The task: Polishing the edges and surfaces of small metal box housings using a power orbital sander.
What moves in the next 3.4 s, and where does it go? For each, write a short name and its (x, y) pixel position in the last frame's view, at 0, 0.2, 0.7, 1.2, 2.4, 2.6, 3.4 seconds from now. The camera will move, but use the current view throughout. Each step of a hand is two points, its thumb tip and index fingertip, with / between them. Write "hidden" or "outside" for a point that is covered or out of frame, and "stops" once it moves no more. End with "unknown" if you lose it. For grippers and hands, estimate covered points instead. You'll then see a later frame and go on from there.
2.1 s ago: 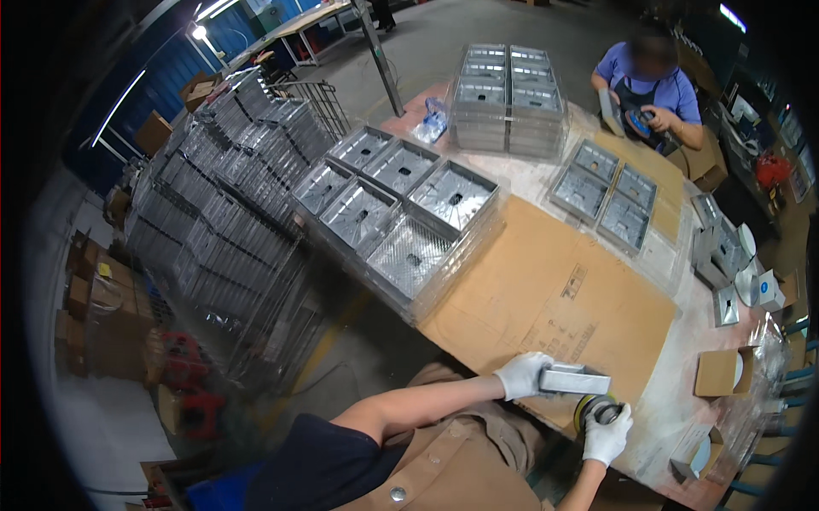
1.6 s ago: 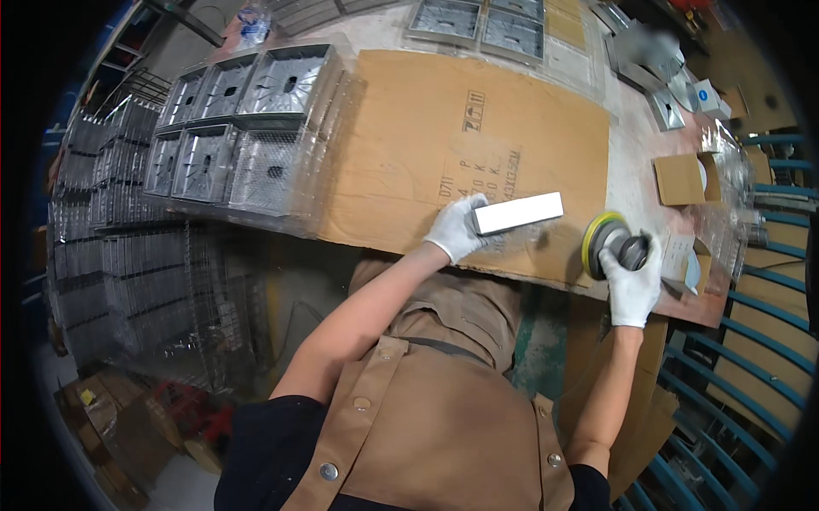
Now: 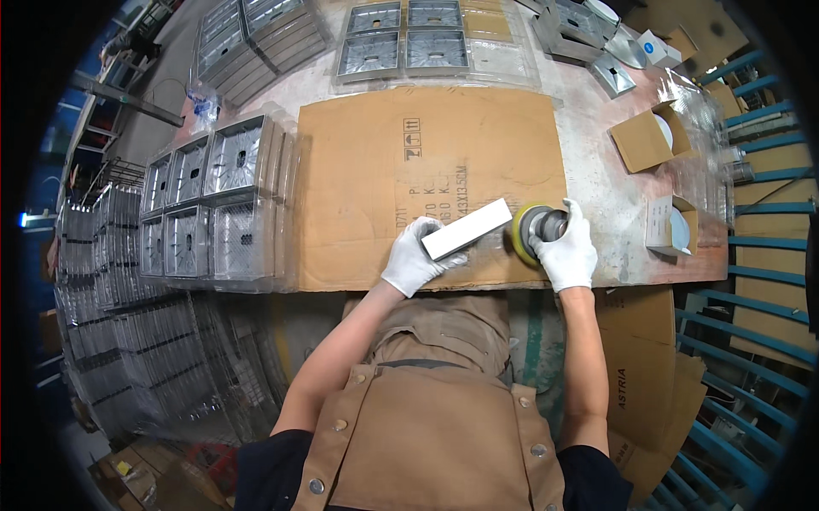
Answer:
yellow and gray orbital sander: (539, 231) (533, 233) (528, 233) (581, 260) (530, 262) (532, 266) (519, 240)
square metal box housing: (467, 230) (460, 224) (430, 229) (487, 242) (487, 251) (487, 251) (466, 252)
left hand: (465, 256)/(448, 230) (459, 253)/(441, 227) (419, 259)/(410, 229) (483, 271)/(472, 241) (481, 273)/(475, 250) (480, 273)/(474, 250) (474, 272)/(467, 249)
right hand: (537, 235)/(568, 198) (531, 242)/(558, 208) (525, 243)/(550, 211) (576, 270)/(609, 229) (541, 285)/(546, 234) (542, 285)/(548, 237) (528, 265)/(526, 214)

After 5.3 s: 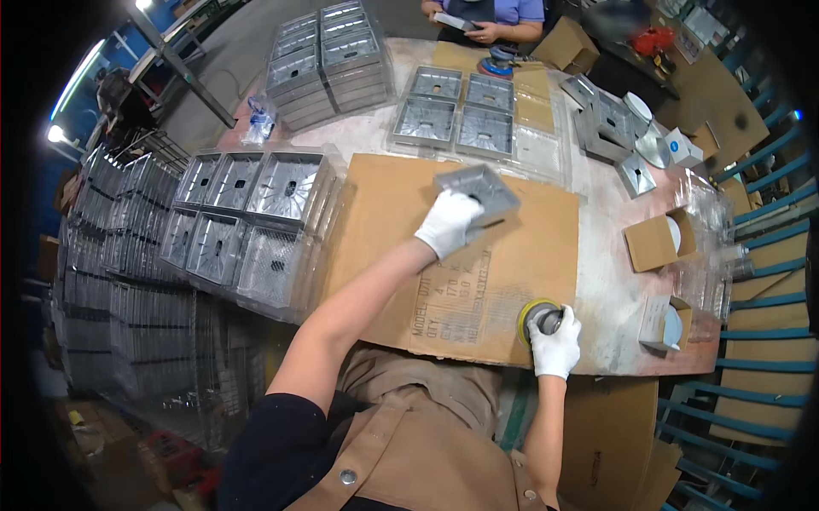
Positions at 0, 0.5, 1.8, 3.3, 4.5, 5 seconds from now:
square metal box housing: (479, 194) (475, 204) (467, 214) (449, 227) (258, 264) (278, 255)
clear plastic tray of metal housings: (251, 221) (251, 221) (251, 221) (251, 221) (258, 211) (233, 211)
left hand: (484, 221)/(485, 210) (469, 230)/(468, 228) (451, 246)/(452, 247) (269, 253)/(253, 236) (180, 230)/(169, 232) (154, 234)/(145, 235)
right hand: (533, 324)/(564, 306) (539, 322)/(570, 302) (544, 322)/(574, 302) (457, 268)/(471, 240) (279, 265)/(296, 220) (317, 232)/(333, 215)

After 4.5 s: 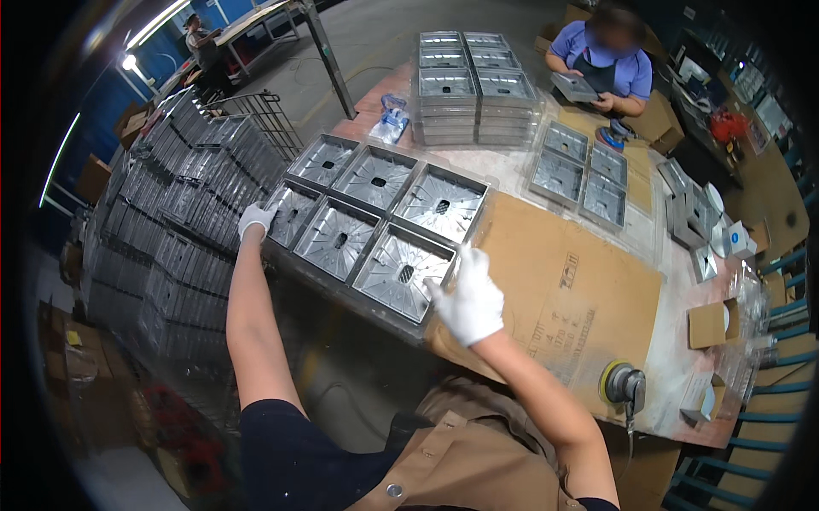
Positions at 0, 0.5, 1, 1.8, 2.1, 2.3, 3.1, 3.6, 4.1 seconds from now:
square metal box housing: (406, 273) (431, 270) (626, 333) (627, 319) stops
clear plastic tray of metal housings: (363, 212) (363, 207) (571, 265) (587, 267) stops
square metal box housing: (339, 239) (342, 238) (554, 297) (570, 295) (569, 295) (573, 292) (573, 288) (575, 287) (590, 292)
left hand: (277, 204)/(261, 202) (253, 198)/(239, 196) (448, 236)/(421, 222) (490, 259)/(475, 249) (492, 253)/(480, 243) (499, 255)/(481, 234) (573, 319)/(569, 313) (576, 316)/(572, 311) (606, 288)/(597, 285)
right hand: (430, 280)/(461, 242) (463, 257)/(477, 245) (640, 324)/(649, 306) (642, 314)/(651, 301) (640, 318)/(650, 306) (643, 317)/(654, 308) (618, 370)/(631, 358) (609, 374)/(619, 362) (607, 378)/(621, 364)

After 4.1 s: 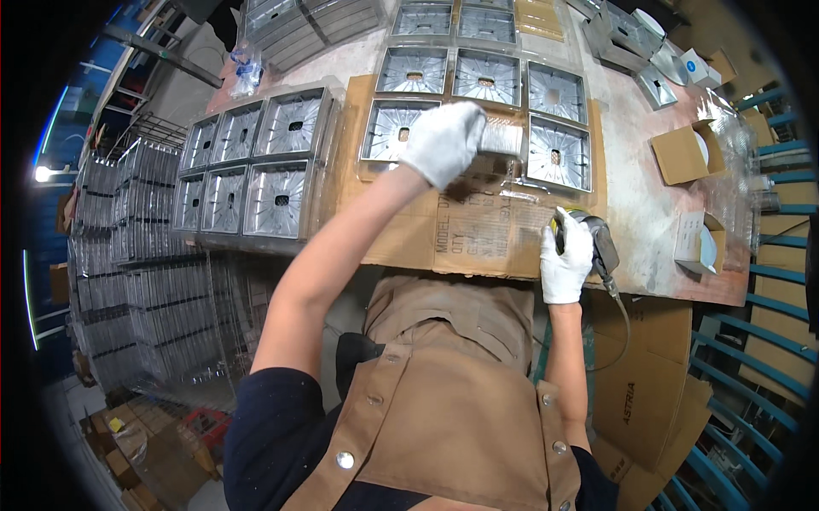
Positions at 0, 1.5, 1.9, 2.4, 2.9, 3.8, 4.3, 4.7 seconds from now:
yellow and gray orbital sander: (582, 235) (579, 232) (582, 269) (501, 279) (594, 276) (569, 281) (558, 288) (531, 294)
square metal box housing: (488, 135) (497, 239) (497, 233) stops
left hand: (484, 119)/(477, 121) (477, 296)/(484, 263) (475, 218)/(469, 192) (463, 213)/(475, 197) (462, 207)/(478, 193) (477, 204)/(487, 191) (473, 221)/(470, 188) (474, 217)/(479, 189)
right hand: (548, 230)/(558, 209) (574, 238)/(600, 210) (577, 279)/(608, 246) (507, 313)/(500, 271) (591, 286)/(616, 250) (571, 296)/(577, 262) (560, 306)/(575, 267) (537, 318)/(536, 277)

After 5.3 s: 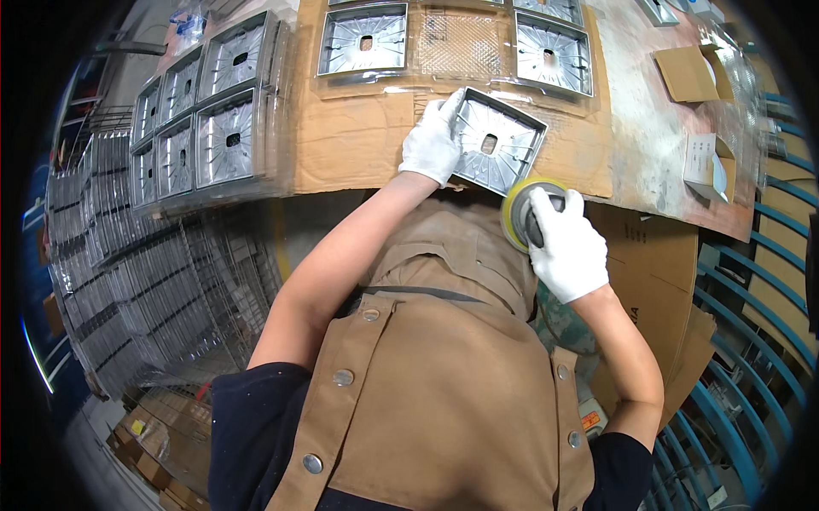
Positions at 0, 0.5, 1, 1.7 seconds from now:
yellow and gray orbital sander: (532, 213) (527, 214) (510, 209) (543, 178)
left hand: (455, 129)/(463, 93) (456, 128)/(465, 92) (469, 129)/(487, 97) (474, 126)/(494, 92)
right hand: (543, 244)/(538, 196) (534, 247)/(528, 198) (521, 243)/(510, 196) (552, 207)/(546, 163)

